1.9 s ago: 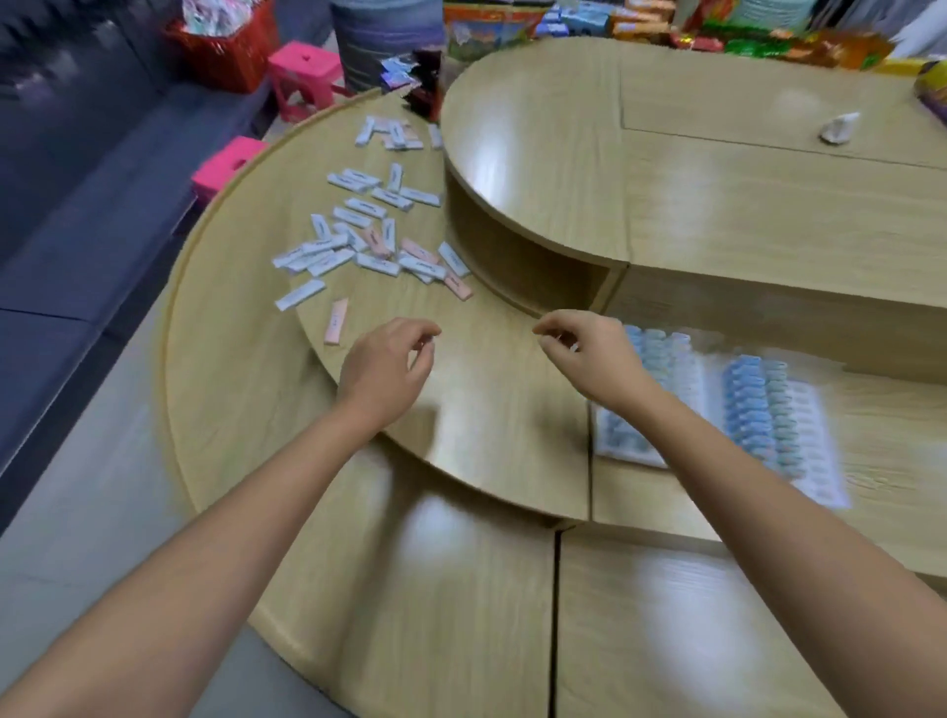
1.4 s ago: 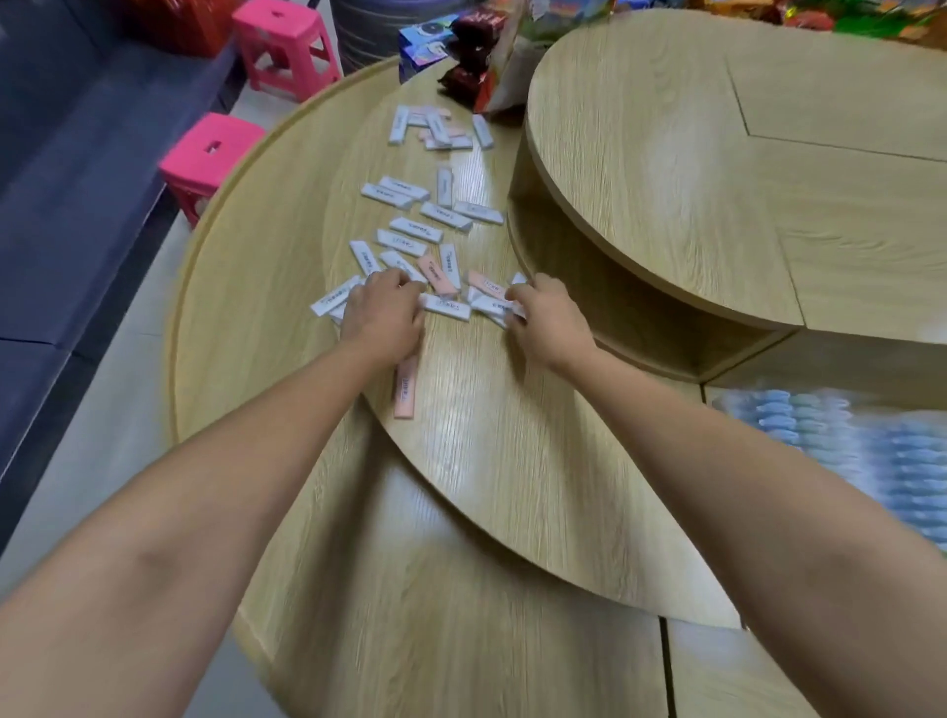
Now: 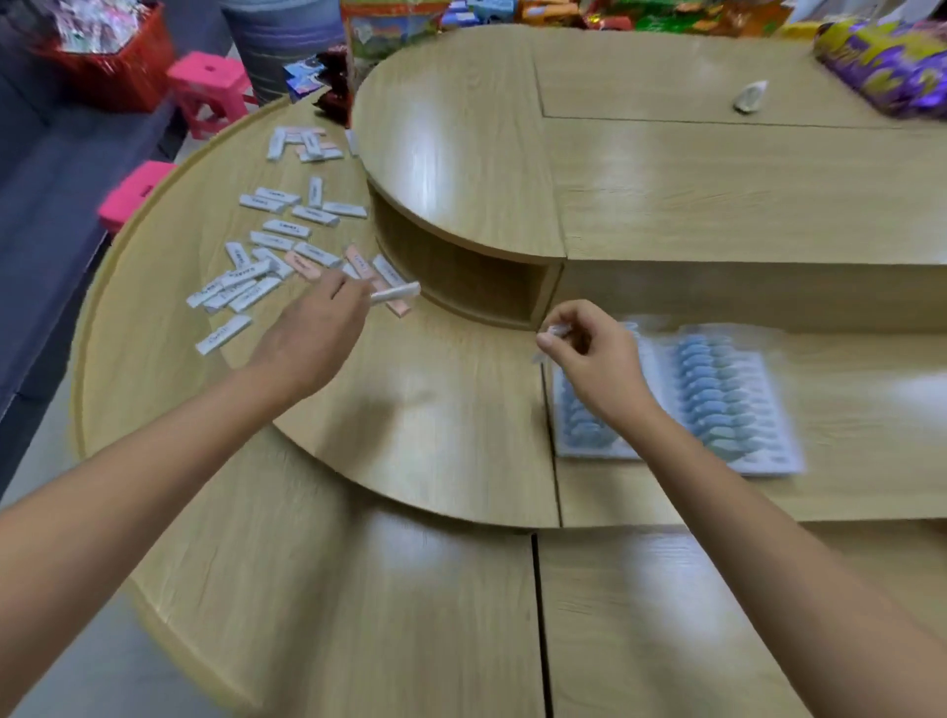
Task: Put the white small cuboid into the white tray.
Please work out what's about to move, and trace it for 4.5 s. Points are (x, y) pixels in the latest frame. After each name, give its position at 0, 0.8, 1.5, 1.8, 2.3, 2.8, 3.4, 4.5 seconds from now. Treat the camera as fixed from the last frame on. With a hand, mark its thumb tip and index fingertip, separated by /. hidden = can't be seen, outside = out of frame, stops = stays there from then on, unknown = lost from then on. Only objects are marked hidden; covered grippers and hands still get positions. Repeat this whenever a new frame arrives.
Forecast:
small white cuboid: (394, 293) (791, 326) (770, 339) (769, 341) (764, 342) (774, 343) (788, 344) hidden
small white cuboid: (550, 340) (821, 340) (775, 345) (769, 348) (763, 350) (761, 347) (787, 354) hidden
left hand: (367, 306)/(370, 295) (788, 311)/(778, 307) (766, 334)/(757, 329) (764, 335)/(756, 332) (759, 334)/(748, 330) (756, 332)/(751, 328) (744, 350)/(753, 336) outside
right hand: (550, 339)/(558, 334) (829, 334)/(836, 314) (778, 344)/(781, 340) (780, 349)/(780, 346) (777, 351)/(769, 346) (771, 355)/(763, 355) (808, 373)/(792, 368) outside

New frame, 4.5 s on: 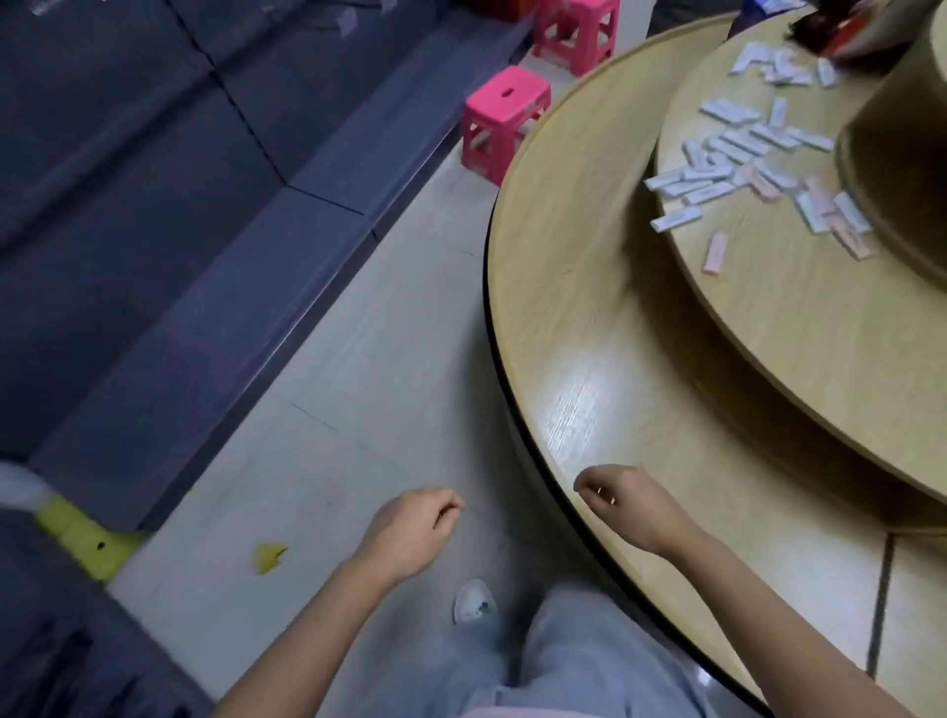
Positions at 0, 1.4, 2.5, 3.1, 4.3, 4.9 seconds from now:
bunch of small white cuboids: hidden hidden (657, 155) (706, 119) (704, 134) (729, 153)
bunch of small white cuboids: hidden hidden (693, 212) (718, 186) stops
left hand: (458, 504)/(465, 502) (533, 136)/(541, 149) (643, 156)/(633, 161) (701, 127)/(692, 122) (708, 131)/(702, 142) (720, 159)/(725, 159)
right hand: (587, 487)/(575, 492) (562, 206)/(558, 204) (688, 208)/(694, 212) (708, 175)/(708, 185) (745, 176)/(738, 184) (701, 178)/(713, 184)

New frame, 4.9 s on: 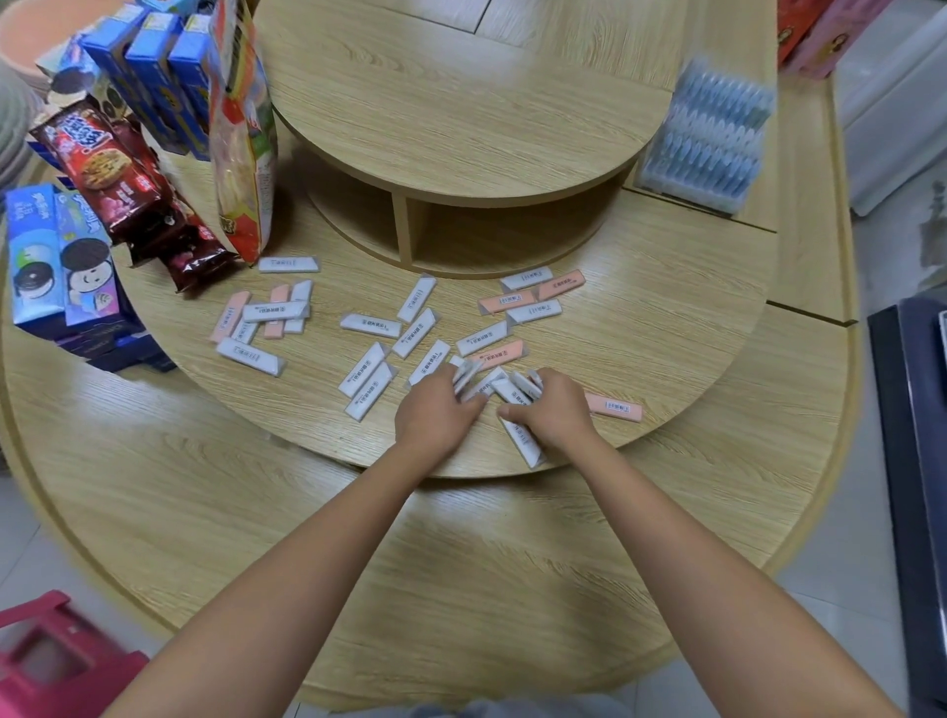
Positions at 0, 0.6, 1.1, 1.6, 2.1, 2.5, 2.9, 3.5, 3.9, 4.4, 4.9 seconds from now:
bunch of small white cuboids: (463, 378) (481, 374) (411, 406) (331, 360) (349, 358) (346, 359) (369, 410) (591, 606) (921, 689) outside outside
bunch of small white cuboids: (525, 386) (545, 377) (531, 415) (495, 366) (460, 360) (467, 366) (461, 401) (657, 649) outside outside outside
left hand: (487, 390)/(462, 381) (496, 385)/(478, 393) (450, 413)/(433, 417) (359, 355)/(336, 372) (387, 374)/(342, 378) (373, 364)/(355, 380) (399, 405)/(396, 398) (637, 649)/(608, 625) outside outside outside
right hand: (497, 409)/(531, 400) (529, 389)/(543, 392) (502, 442)/(534, 428) (478, 397)/(476, 400) (427, 380)/(459, 375) (445, 382)/(461, 373) (433, 400)/(432, 394) (610, 646)/(633, 646) outside outside outside

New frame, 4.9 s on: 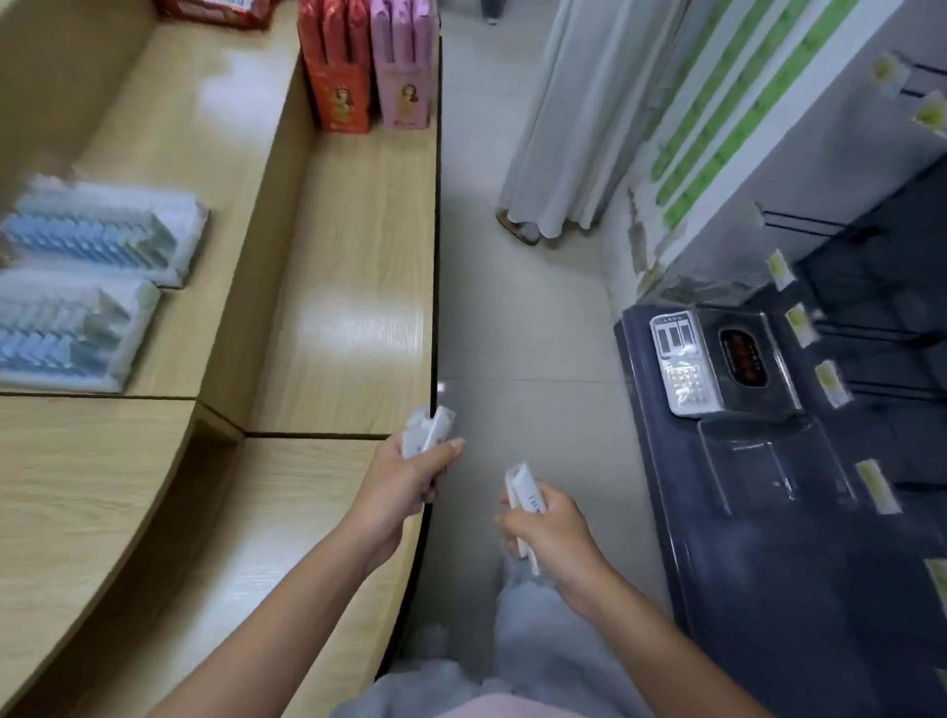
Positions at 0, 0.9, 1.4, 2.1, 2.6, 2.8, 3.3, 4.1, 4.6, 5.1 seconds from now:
bunch of small white cuboids: (426, 437) (325, 214) (220, 185) (165, 195) (153, 203) (149, 204) (149, 215) (148, 207) (142, 180) (146, 194)
bunch of small white cuboids: (524, 503) (335, 173) (199, 152) hidden hidden hidden hidden hidden hidden hidden
small white cuboid: hidden hidden hidden (97, 115) (49, 140) (28, 152) (51, 185) (42, 186) (25, 150) (25, 150)
small white cuboid: hidden hidden hidden hidden hidden hidden hidden hidden (124, 142) (104, 134)
left hand: (463, 447)/(447, 446) (316, 179)/(325, 179) (208, 176)/(206, 160) (152, 169)/(143, 176) (144, 181)/(136, 188) (141, 181)/(131, 190) (138, 189)/(129, 199) (139, 182)/(130, 193) (134, 160)/(118, 153) (134, 161)/(129, 172)
right hand: (502, 524)/(502, 507) (305, 177)/(311, 193) (164, 148)/(183, 191) (89, 142)/(81, 149) outside/(28, 143) (24, 170)/(51, 175) (56, 196)/(63, 198) (65, 181)/(68, 181) (141, 170)/(96, 177) (96, 135)/(74, 133)

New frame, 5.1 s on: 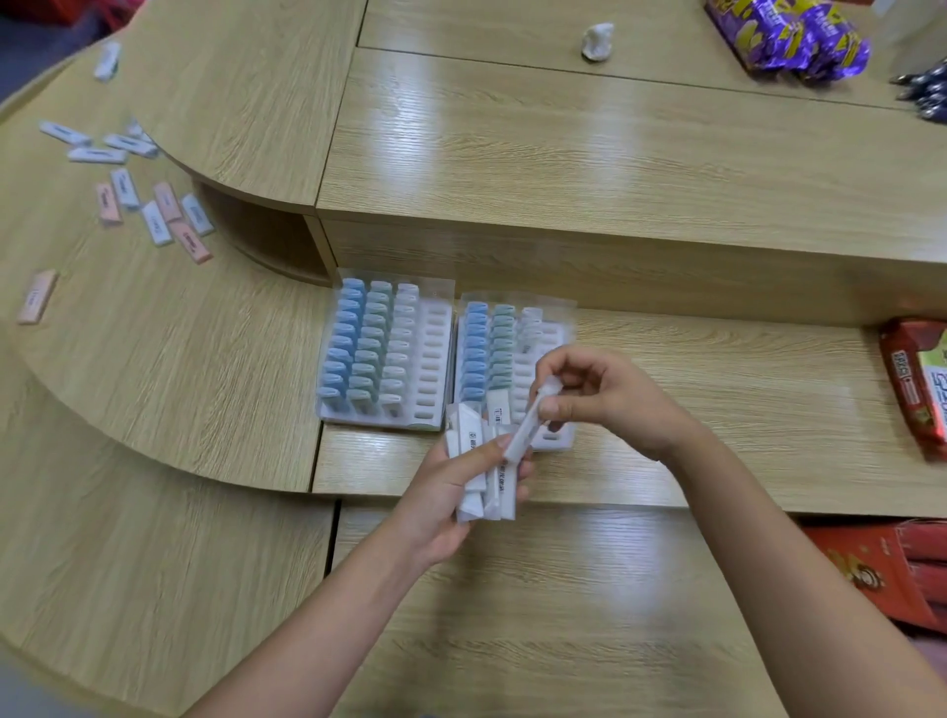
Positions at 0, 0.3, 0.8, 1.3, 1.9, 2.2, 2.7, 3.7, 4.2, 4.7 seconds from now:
bunch of small white cuboids: (482, 459) (476, 471) (473, 475) (472, 475) (473, 469) (480, 470) (465, 470) (461, 475) (461, 469) (469, 473)
small white cuboid: (531, 420) (547, 328) (529, 344) stops
small white cuboid: hidden hidden hidden hidden (500, 479) (511, 480) (550, 381) (529, 362) (529, 352) (529, 352)
small white cuboid: hidden hidden hidden hidden hidden hidden (482, 430) (483, 440) (489, 435) (556, 389)
left hand: (516, 447)/(520, 428) (510, 458)/(511, 443) (506, 462)/(504, 447) (506, 463)/(504, 446) (511, 459)/(512, 434) (509, 448)/(518, 429) (496, 448)/(499, 439) (491, 453)/(484, 437) (494, 443)/(492, 431) (506, 446)/(504, 428)
right hand: (539, 406)/(539, 382) (554, 324)/(549, 321) (533, 338)/(530, 341) (536, 346)/(536, 340) (509, 462)/(495, 432) (508, 492)/(502, 439) (569, 361)/(547, 349) (552, 372)/(534, 371) (519, 430)/(513, 413) (584, 396)/(575, 382)

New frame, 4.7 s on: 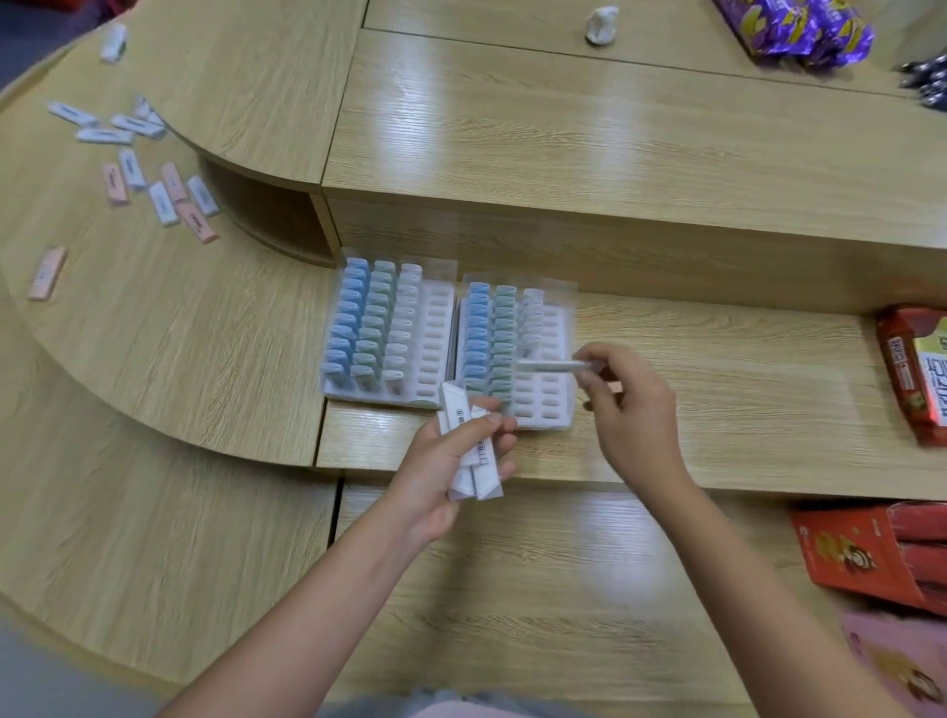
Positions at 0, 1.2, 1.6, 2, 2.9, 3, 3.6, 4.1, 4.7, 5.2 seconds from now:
bunch of small white cuboids: (469, 444) (478, 456) (497, 502) (490, 503) (475, 487) (477, 484) (499, 497) (487, 498) (482, 491) (483, 487)
small white cuboid: (555, 366) (529, 340) stops
small white cuboid: hidden (475, 425) (500, 463) (534, 420) (524, 365) (527, 363) (527, 353) stops
small white cuboid: hidden hidden hidden (487, 453) (470, 438) (472, 435) (498, 439) (534, 377) (531, 382) (523, 373)
left hand: (505, 418)/(504, 402) (522, 440)/(524, 420) (550, 491)/(544, 468) (541, 498)/(542, 468) (521, 477)/(520, 453) (521, 475)/(523, 451) (545, 484)/(547, 464) (528, 480)/(528, 460) (523, 471)/(526, 450) (522, 476)/(516, 425)
right hand: (582, 372)/(573, 358) (541, 358)/(525, 329) (505, 432)/(496, 415) (556, 383)/(546, 381) (519, 354)/(547, 375) (526, 359)/(545, 380) (496, 429)/(496, 434) (544, 364)/(544, 366) (540, 379)/(538, 379) (502, 449)/(496, 438)

